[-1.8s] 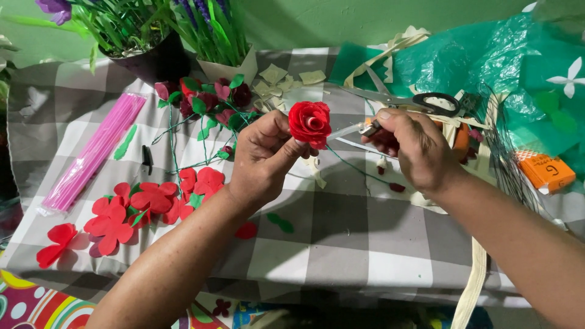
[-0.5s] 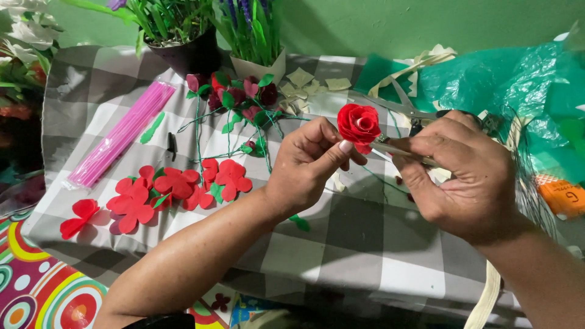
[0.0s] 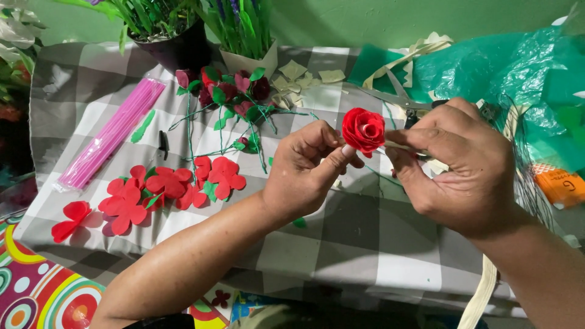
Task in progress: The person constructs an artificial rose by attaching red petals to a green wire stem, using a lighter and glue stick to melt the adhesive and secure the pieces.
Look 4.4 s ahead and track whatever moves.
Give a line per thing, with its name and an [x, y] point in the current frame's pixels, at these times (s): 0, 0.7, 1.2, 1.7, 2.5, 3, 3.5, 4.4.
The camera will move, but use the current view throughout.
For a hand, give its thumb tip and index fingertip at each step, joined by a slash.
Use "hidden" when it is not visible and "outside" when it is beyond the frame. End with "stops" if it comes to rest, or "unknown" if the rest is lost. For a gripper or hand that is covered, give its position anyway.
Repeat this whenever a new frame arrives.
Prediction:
red rose on green wire stem: [363, 130] [361, 127] [363, 130] [362, 131] [354, 121] [381, 148] [374, 144] [374, 165]
translucent glue stick: [395, 145] [385, 154] [386, 153] [384, 154] [393, 141] [420, 145] [424, 145] [410, 156]
left hand: [354, 149]/[340, 160] [351, 145]/[334, 157] [354, 148]/[337, 159] [350, 150]/[336, 157] [343, 141]/[327, 149] [361, 157]/[346, 166] [357, 156]/[340, 164] [363, 165]/[351, 177]
right hand: [386, 145]/[394, 134] [390, 155]/[395, 150] [391, 153]/[418, 181] [391, 157]/[392, 179] [403, 158]/[388, 159] [372, 166]/[374, 153] [379, 168]/[378, 146] [365, 188]/[366, 155]

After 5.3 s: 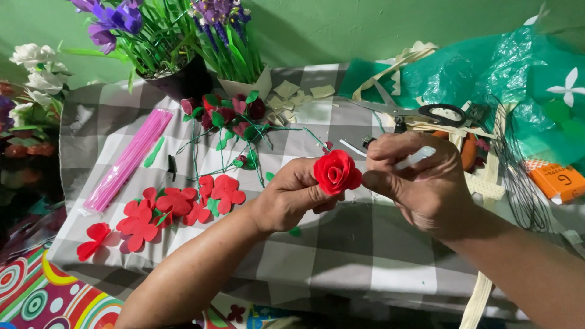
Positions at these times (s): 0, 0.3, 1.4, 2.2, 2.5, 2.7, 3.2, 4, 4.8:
red rose on green wire stem: [336, 173] [342, 171] [340, 162] [380, 166] [364, 184] [370, 193] [362, 192] [353, 194] [321, 173]
translucent glue stick: [416, 157] [414, 178] [407, 147] [416, 157] [397, 166] [397, 172] [393, 172] [378, 175] [370, 174]
left hand: [337, 186]/[340, 202] [338, 191]/[340, 204] [342, 188]/[344, 205] [343, 178]/[330, 201] [339, 182]/[321, 199] [357, 218]/[345, 152] [350, 241]/[342, 129] [351, 205]/[357, 164] [330, 173]/[325, 162]
right hand: [363, 182]/[370, 157] [364, 192]/[374, 175] [359, 195]/[372, 134] [372, 193]/[379, 175] [361, 196]/[366, 190] [370, 202]/[373, 195] [355, 201]/[365, 198] [346, 199]/[348, 188] [362, 177]/[366, 171]

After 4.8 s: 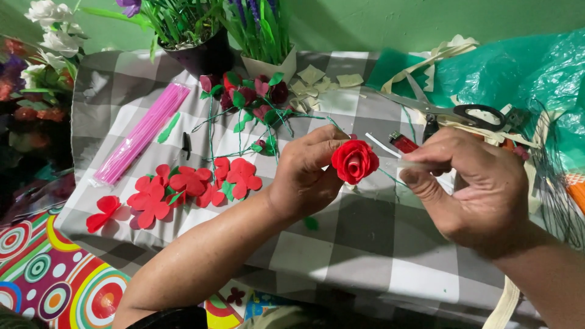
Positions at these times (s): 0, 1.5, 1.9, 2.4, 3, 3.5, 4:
red rose on green wire stem: [355, 161] [363, 170] [359, 162] [363, 164] [359, 153] [356, 152] [355, 147]
translucent glue stick: [411, 166] [400, 166] [410, 158] [419, 160] [397, 148] [380, 170] hidden
left hand: [364, 162]/[361, 149] [364, 170]/[370, 161] [364, 166]/[364, 165] [372, 173]/[376, 166] [365, 162]/[364, 164] [368, 163]/[375, 156] [362, 155]/[363, 162]
right hand: [403, 169]/[406, 163] [404, 163]/[407, 162] [411, 156]/[429, 150] [371, 184]/[375, 172] [403, 162]/[401, 168] [385, 184]/[396, 185] [384, 194]/[394, 203]

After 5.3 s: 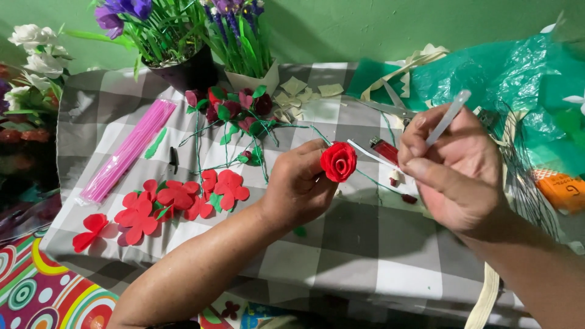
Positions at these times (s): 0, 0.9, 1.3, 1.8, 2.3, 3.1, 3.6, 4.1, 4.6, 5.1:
red rose on green wire stem: [338, 162] [323, 139] [322, 150] [321, 176] stops
translucent glue stick: [448, 117] [409, 129] [399, 132] [515, 111] [405, 186] [395, 176] [392, 172] hidden hidden hidden
folded red petal piece: hidden [256, 236] [256, 236] [256, 236] [256, 236] [256, 246] [250, 245] [369, 147] [387, 171] [381, 184]
left hand: [340, 167]/[343, 167] [309, 143]/[303, 157] [318, 155]/[315, 159] [308, 147]/[303, 102] [266, 137]/[254, 107] [244, 245]/[249, 243] [252, 245]/[253, 244] [372, 155]/[362, 159] [383, 178]/[378, 171] [311, 154]/[292, 77]
right hand: [415, 168]/[416, 127] [555, 158]/[569, 169] [407, 137]/[410, 142] [495, 90]/[499, 95] [393, 164]/[408, 174] [379, 169]/[407, 176] [384, 151]/[406, 154] [392, 172]/[386, 151] [395, 174]/[384, 161] [390, 182]/[390, 178]

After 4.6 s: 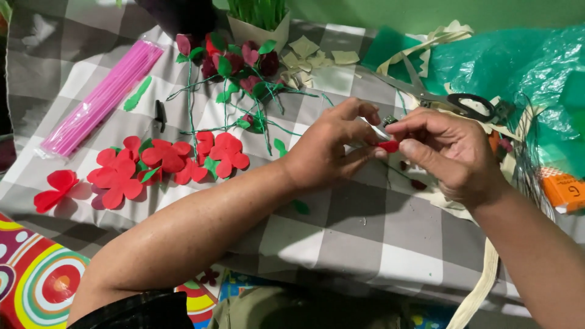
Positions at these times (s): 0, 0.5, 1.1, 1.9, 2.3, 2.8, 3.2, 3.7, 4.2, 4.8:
folded red petal piece: [388, 145] [379, 158] [351, 182] [357, 182] [356, 184] [376, 149] [386, 153] [392, 155] [390, 162] [355, 194]
red flower-shaped petal cutout: [229, 154] [220, 158] [209, 164] [284, 196] [292, 199] [292, 199] [306, 194] [317, 191] [288, 156] [299, 192]
left hand: [385, 152]/[381, 144] [315, 116]/[303, 17] [215, 188]/[207, 155] [285, 213]/[298, 181] [222, 261]/[219, 136] [354, 209]/[354, 131] [377, 171]/[379, 159] [317, 219]/[311, 185] [280, 165]/[279, 169] [336, 163]/[332, 79]
right hand: [398, 150]/[387, 134] [390, 158]/[391, 153] [357, 179]/[358, 179] [363, 178]/[364, 179] [364, 179]/[365, 181] [387, 146]/[384, 146] [399, 149]/[397, 147] [405, 151]/[406, 149] [400, 159]/[399, 157] [362, 192]/[366, 189]

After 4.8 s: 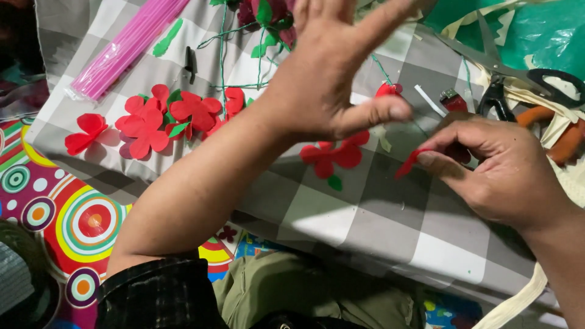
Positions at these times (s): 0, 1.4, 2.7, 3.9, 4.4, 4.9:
folded red petal piece: [409, 163] [427, 135] [427, 90] [413, 77] [404, 57] [403, 61]
black-handled scissors: [499, 71] [499, 71] [499, 71] [566, 38] [486, 95] [444, 111]
left hand: [405, 118]/[422, 1] [429, 131]/[420, 128] [426, 95]/[410, 107] [409, 84]/[403, 91] [400, 65]/[399, 69] [402, 67]/[398, 75]
right hand: [420, 161]/[424, 157] [445, 140]/[442, 132] outside [538, 87]/outside [496, 165]/[485, 95] [454, 167]/[446, 115]

